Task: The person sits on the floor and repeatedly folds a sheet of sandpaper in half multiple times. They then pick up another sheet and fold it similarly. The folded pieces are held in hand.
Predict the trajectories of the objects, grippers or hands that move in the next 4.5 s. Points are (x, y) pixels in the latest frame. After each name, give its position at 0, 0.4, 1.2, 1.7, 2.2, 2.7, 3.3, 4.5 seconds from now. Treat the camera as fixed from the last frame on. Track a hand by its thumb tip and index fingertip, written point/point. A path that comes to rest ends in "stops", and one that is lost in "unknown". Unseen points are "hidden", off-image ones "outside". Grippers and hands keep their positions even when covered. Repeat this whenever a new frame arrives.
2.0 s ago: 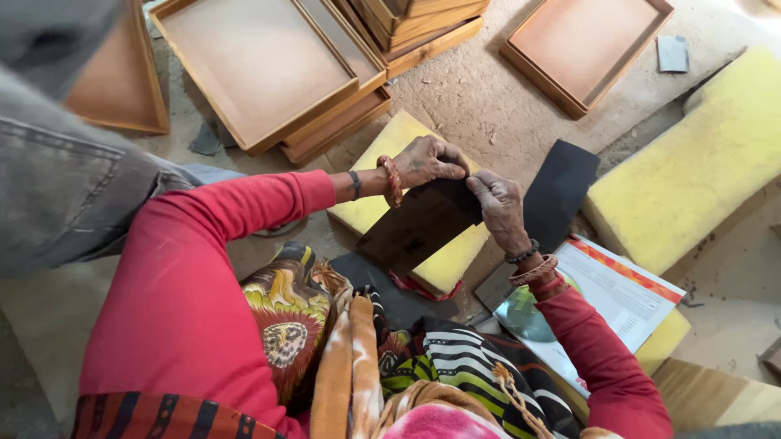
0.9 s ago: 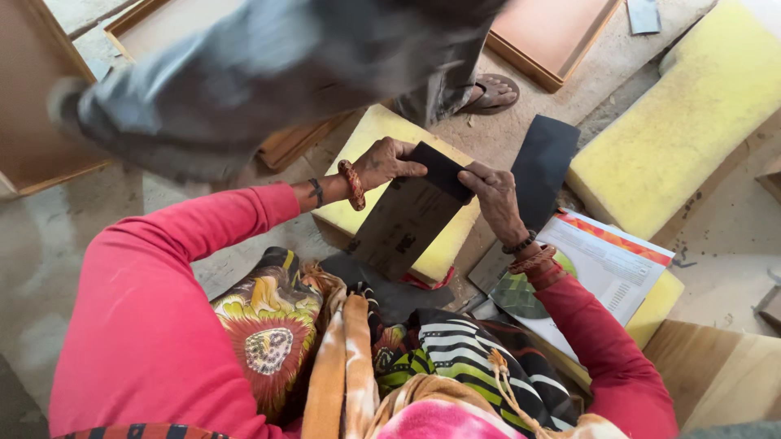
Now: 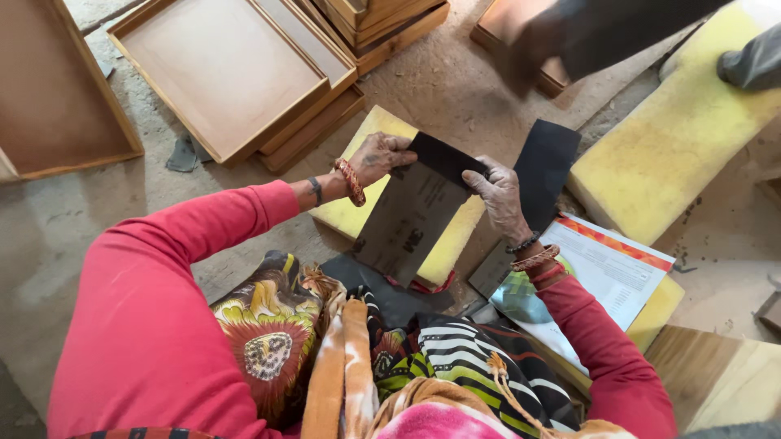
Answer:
black sandpaper sheet: (419, 205) (420, 207) (425, 216) (416, 205) (410, 206) (405, 205) (392, 198) (404, 182)
left hand: (415, 158)/(413, 162) (410, 155)/(421, 140) (401, 146)/(415, 152) (409, 165)/(427, 149) (416, 170)/(437, 144) (433, 156)/(431, 154) (421, 146)/(426, 138) (408, 146)/(409, 145)
right hand: (465, 174)/(463, 169) (459, 176)/(457, 156) (453, 177)/(448, 166) (468, 180)/(449, 164) (438, 173)/(434, 170) (438, 167)/(435, 168) (436, 168)/(429, 173) (447, 173)/(445, 158)

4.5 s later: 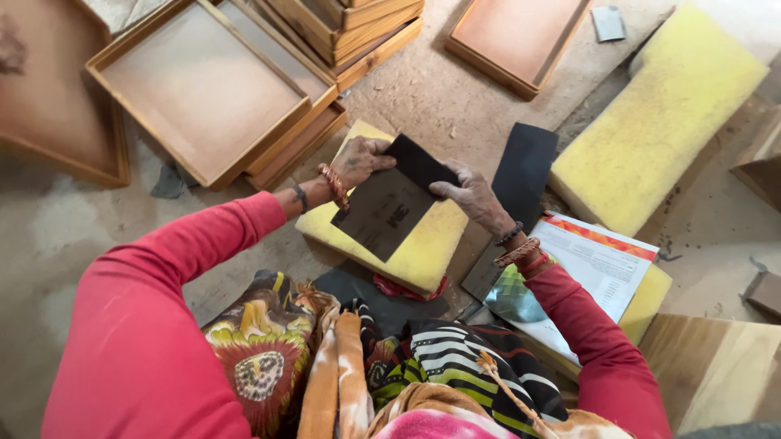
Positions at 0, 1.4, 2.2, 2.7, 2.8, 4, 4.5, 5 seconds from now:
black sandpaper sheet: (394, 196) (406, 209) (401, 211) (397, 209) (396, 207) (410, 189) (406, 196) (395, 187)
left hand: (395, 162)/(396, 160) (397, 156)/(406, 174) (393, 188)/(401, 178) (408, 173)/(407, 169) (409, 165)/(405, 163) (398, 172)/(406, 174) (393, 183)/(404, 181) (388, 180)/(392, 177)
right hand: (434, 185)/(431, 171) (430, 192)/(423, 170) (420, 197)/(418, 197) (417, 186)/(412, 183) (415, 185)/(409, 180) (432, 177)/(427, 169) (426, 198)/(428, 180) (411, 212)/(418, 174)

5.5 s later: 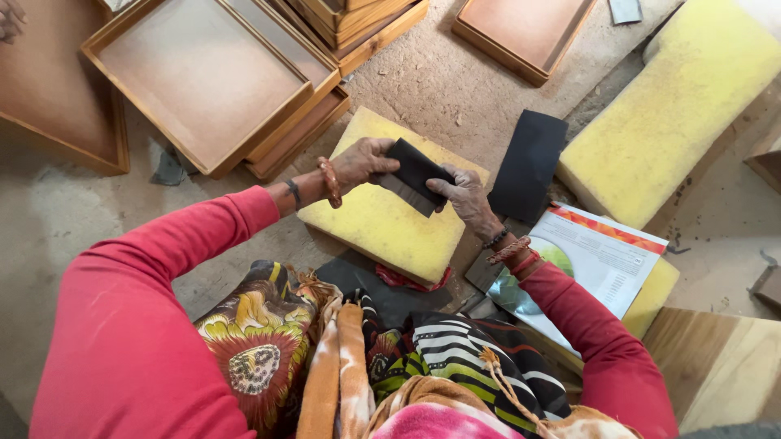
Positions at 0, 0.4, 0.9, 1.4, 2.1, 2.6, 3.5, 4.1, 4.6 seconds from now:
black sandpaper sheet: (412, 176) (411, 167) (419, 169) (414, 167) (428, 163) (423, 169) (409, 170) stops
left hand: (399, 166)/(411, 157) (401, 157)/(405, 157) (408, 157)/(414, 161) (409, 165)/(411, 161) (405, 161)/(421, 153) (414, 166)/(419, 165) (407, 145)/(410, 149) (406, 155)/(409, 154) (409, 165)/(412, 164)
right hand: (429, 181)/(427, 181) (424, 179)/(418, 177) (431, 169)/(424, 184) (428, 167)/(421, 187) (440, 162)/(429, 182) (427, 172)/(418, 192) (408, 191)/(406, 194) stops

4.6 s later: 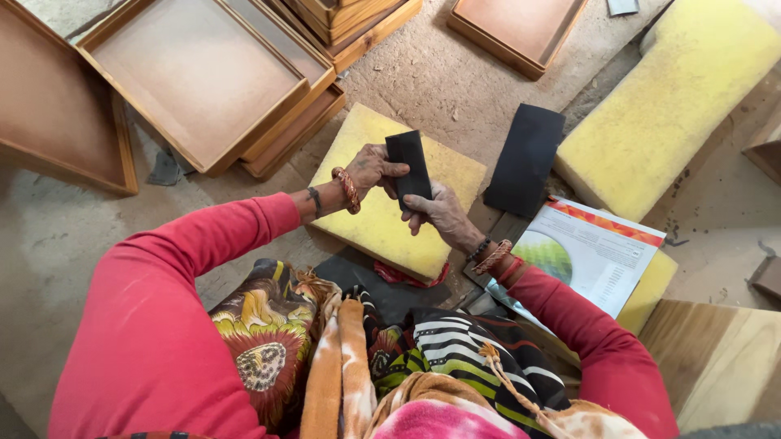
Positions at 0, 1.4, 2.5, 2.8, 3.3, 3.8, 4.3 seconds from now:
black sandpaper sheet: (409, 168) (407, 194) (428, 173) (426, 166) (454, 134) (477, 83) (474, 119)
left hand: (408, 167)/(412, 165) (404, 190)/(410, 186) (407, 168)/(406, 179) (420, 179)/(420, 184) (440, 158)/(439, 163) (484, 123)/(485, 120) (472, 161)/(468, 171)
right hand: (411, 195)/(407, 194) (419, 199)/(415, 180) (431, 176)/(423, 172) (428, 170)/(419, 164) (457, 144)/(448, 137) (486, 87)/(480, 80) (473, 122)/(467, 110)

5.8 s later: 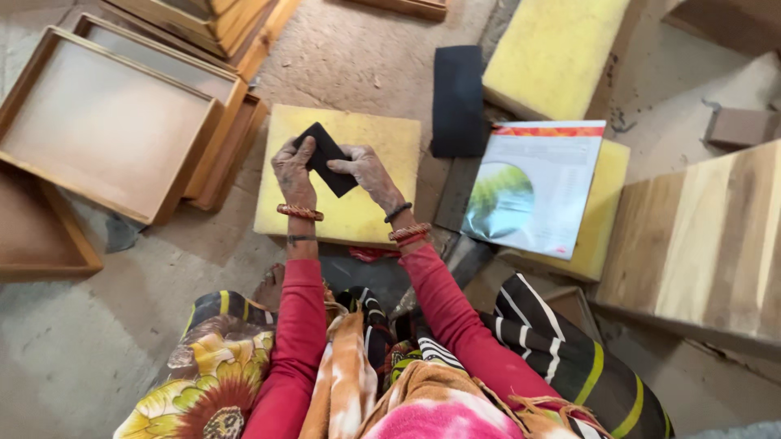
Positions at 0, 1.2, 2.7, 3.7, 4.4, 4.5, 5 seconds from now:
black sandpaper sheet: (326, 159) (329, 157) (324, 168) (309, 155) (241, 152) (222, 156) (295, 141)
black sandpaper sheet: (459, 101) (459, 101) (459, 101) (395, 107) (339, 123) (347, 132) (343, 146)
left hand: (313, 128)/(313, 130) (293, 135)/(311, 129) (325, 149)/(324, 145) (307, 133)/(301, 127) (223, 134)/(215, 133) (202, 139)/(197, 137) (312, 128)/(292, 102)
right hand: (320, 159)/(312, 150) (320, 155)/(314, 151) (390, 122)/(381, 123) (405, 104)/(407, 79) (350, 151)/(335, 117) (354, 134)/(344, 116) (391, 104)/(392, 133)

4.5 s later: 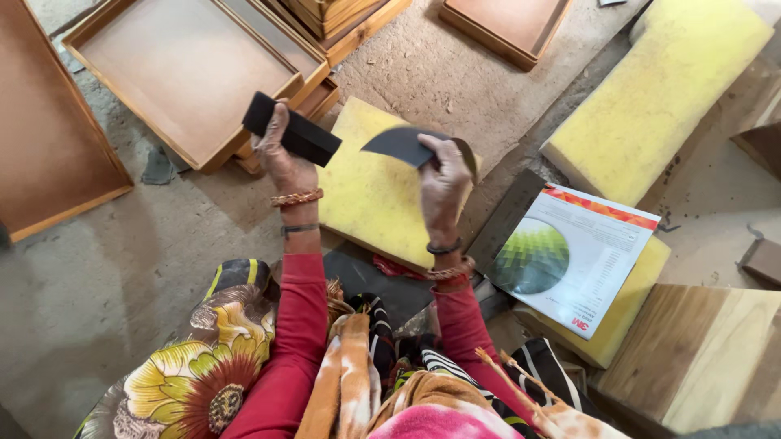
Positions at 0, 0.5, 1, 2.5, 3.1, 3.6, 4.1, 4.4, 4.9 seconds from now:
black sandpaper sheet: (292, 129) (374, 139) (383, 135) (429, 145) (429, 143) (428, 143) hidden hidden hidden
black sandpaper sheet: (420, 146) (415, 159) (410, 167) (404, 189) (401, 187) (396, 186) (396, 181) (398, 184) (403, 201)
left hand: (280, 108)/(275, 104) (396, 133)/(384, 102) (402, 131)/(399, 121) (398, 157)/(416, 128) (408, 146)/(413, 133) (406, 146)/(411, 135) (405, 146)/(409, 135) (383, 140)/(391, 130) (385, 135)/(390, 125)
right hand: (424, 150)/(422, 130) (470, 133)/(460, 161) (444, 140)/(452, 132) (447, 152)/(454, 145) (437, 151)/(454, 140) (431, 151)/(448, 136) (428, 153)/(455, 129) (431, 170)/(435, 143) (443, 168)/(442, 143)

